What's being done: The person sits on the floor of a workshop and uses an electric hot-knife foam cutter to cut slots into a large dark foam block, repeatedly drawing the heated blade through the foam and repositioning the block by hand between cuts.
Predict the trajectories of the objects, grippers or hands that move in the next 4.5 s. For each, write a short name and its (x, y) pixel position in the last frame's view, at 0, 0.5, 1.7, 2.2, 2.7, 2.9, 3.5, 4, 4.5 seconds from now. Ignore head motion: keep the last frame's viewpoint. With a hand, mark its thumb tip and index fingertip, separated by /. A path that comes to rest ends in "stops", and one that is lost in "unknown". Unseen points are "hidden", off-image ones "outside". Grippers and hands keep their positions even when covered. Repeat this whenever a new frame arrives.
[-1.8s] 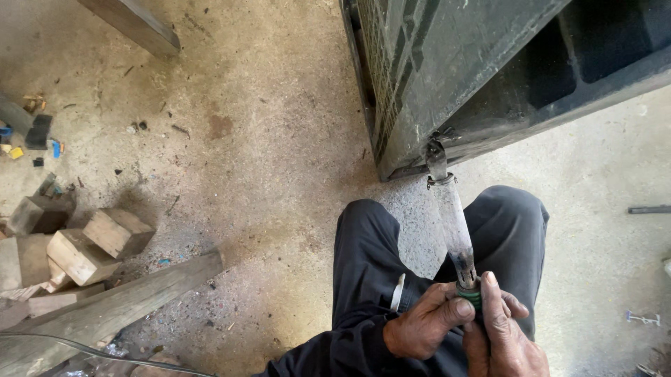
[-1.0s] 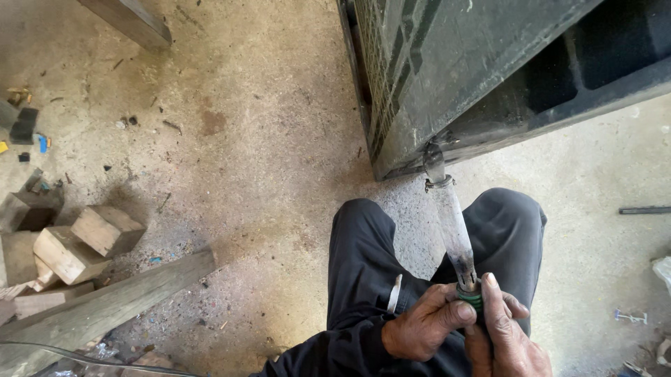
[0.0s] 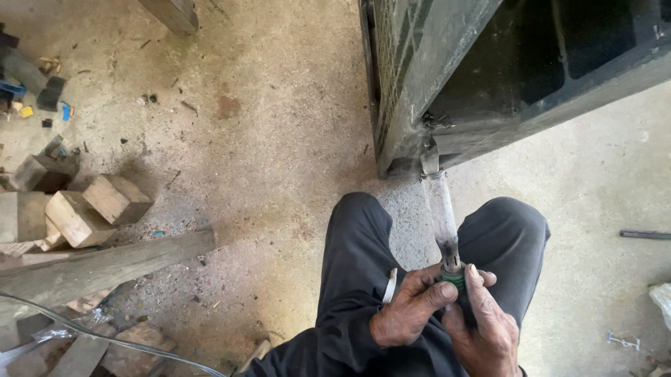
electric hot knife with green and black handle: (451, 267) (439, 252) (447, 265) (483, 274) (474, 279) (480, 273) (485, 277) (452, 274) (415, 281)
left hand: (452, 286)/(478, 277) (440, 263)/(468, 255) (453, 284)/(481, 263) (498, 305)/(505, 296) (496, 300)/(501, 284) (497, 301)/(504, 288) (501, 302)/(507, 290) (450, 296)/(468, 299) (401, 298)/(422, 315)
right hand: (452, 301)/(473, 266) (440, 280)/(456, 244) (450, 295)/(465, 254) (507, 320)/(470, 281) (510, 315)/(478, 280) (511, 313)/(482, 279) (514, 314)/(490, 284) (476, 319)/(453, 292) (417, 328)/(407, 304)

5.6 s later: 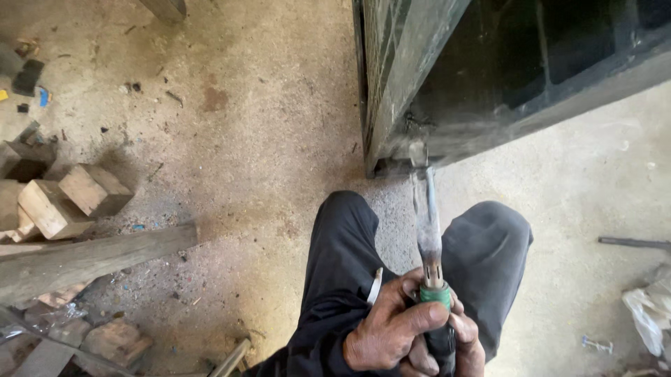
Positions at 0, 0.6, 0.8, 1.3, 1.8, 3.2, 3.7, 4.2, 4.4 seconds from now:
electric hot knife with green and black handle: (434, 287) (447, 283) (460, 283) (462, 278) (478, 254) (508, 186) (497, 172) (482, 171) (485, 147)
left hand: (440, 305)/(448, 294) (459, 306)/(466, 297) (471, 307)/(478, 299) (472, 304)/(490, 303) (454, 280)/(500, 271) (413, 154)/(372, 100) (408, 152)/(362, 111) (423, 209)/(528, 197) (443, 177)/(531, 177)
right hand: (462, 316)/(422, 288) (476, 316)/(431, 288) (487, 320)/(444, 291) (523, 335)/(494, 304) (464, 371)/(476, 335) (519, 300)/(563, 313) (501, 283)/(538, 294) (439, 271)/(478, 280) (461, 247)/(501, 251)

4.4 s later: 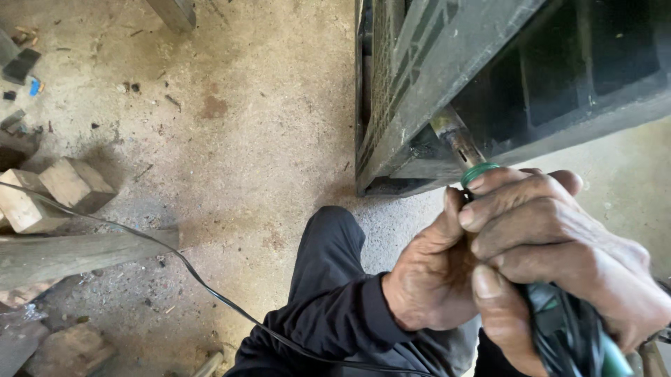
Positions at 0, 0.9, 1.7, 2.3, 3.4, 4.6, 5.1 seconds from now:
electric hot knife with green and black handle: (479, 175) (485, 163) (476, 149) (508, 161) (473, 175) (509, 201) (504, 183)
left hand: (440, 199)/(511, 204) (453, 196)/(510, 206) (451, 191)/(510, 197) (481, 187)/(535, 187) (444, 204)/(495, 208) (478, 230)/(512, 239) (467, 210)/(497, 226)
right hand: (463, 250)/(494, 252) (486, 247)/(507, 250) (486, 204)/(503, 163) (559, 259)/(574, 278) (428, 251)/(446, 249) (525, 305)/(549, 327) (499, 283)/(532, 304)

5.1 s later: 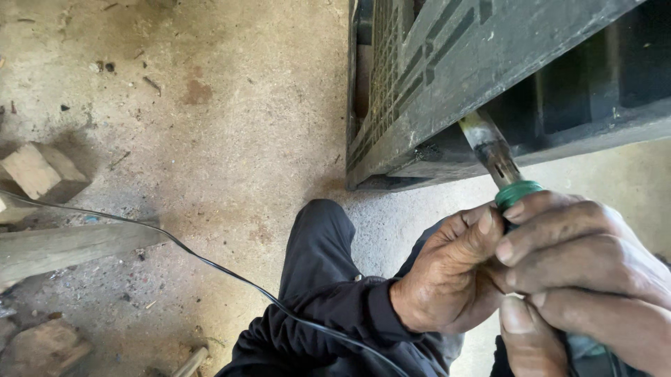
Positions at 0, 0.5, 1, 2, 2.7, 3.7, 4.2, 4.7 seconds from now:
electric hot knife with green and black handle: (517, 195) (513, 210) (505, 178) (512, 250) (528, 294) (529, 281) (526, 271) (579, 200)
left hand: (475, 220)/(505, 238) (477, 229)/(517, 241) (467, 213)/(509, 217) (462, 313)/(497, 307) (481, 346)/(534, 326) (508, 309)/(533, 311) (495, 292)/(522, 311) (512, 239)/(546, 260)
right hand: (510, 299)/(543, 322) (529, 307)/(556, 332) (507, 248)/(529, 267) outside outside outside outside (597, 362)/outside

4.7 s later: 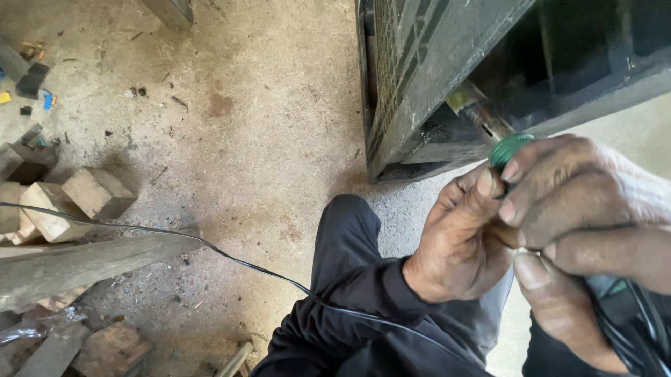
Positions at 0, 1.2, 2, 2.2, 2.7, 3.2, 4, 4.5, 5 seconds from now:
electric hot knife with green and black handle: (511, 151) (521, 74) (581, 328) (515, 311) (449, 291) (429, 293) (518, 238) (569, 128) (562, 110)
left hand: (479, 193)/(505, 206) (578, 172)/(605, 176) (559, 333)/(586, 335) (503, 321)/(541, 317) (454, 301)/(463, 304) (446, 322)/(444, 309) (526, 281)/(534, 267) (548, 137)/(558, 145) (531, 148)/(516, 116)
right hand: (509, 261)/(546, 275) (441, 199)/(476, 201) (486, 353)/(520, 370) (497, 362)/outside (440, 340)/(457, 341) (468, 324)/(448, 294) (550, 278)/(528, 225) (553, 214)/(651, 145) (528, 152)/(605, 86)

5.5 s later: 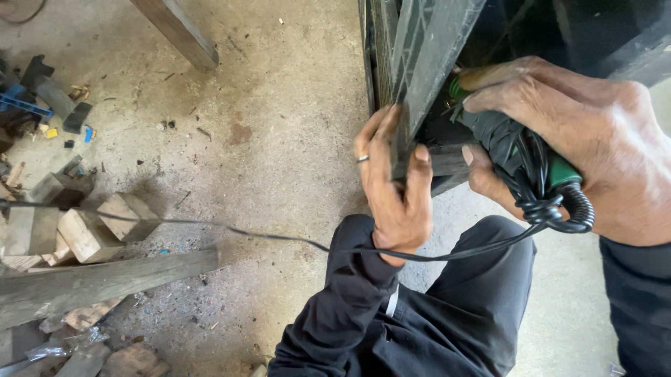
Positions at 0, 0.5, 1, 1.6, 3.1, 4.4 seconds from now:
electric hot knife with green and black handle: (498, 131) (497, 122) (522, 106) (520, 111) (516, 208) (452, 302)
left hand: (419, 154)/(395, 119) (423, 136)/(404, 99) (423, 143)/(411, 98) (423, 140)/(410, 103) (459, 237)/(471, 247) (462, 314)/(464, 313)
right hand: (473, 159)/(479, 103) (461, 140)/(473, 90) (474, 128)/(480, 74) (470, 133)/(480, 79) (525, 297)/(547, 250) (487, 338)/(464, 304)

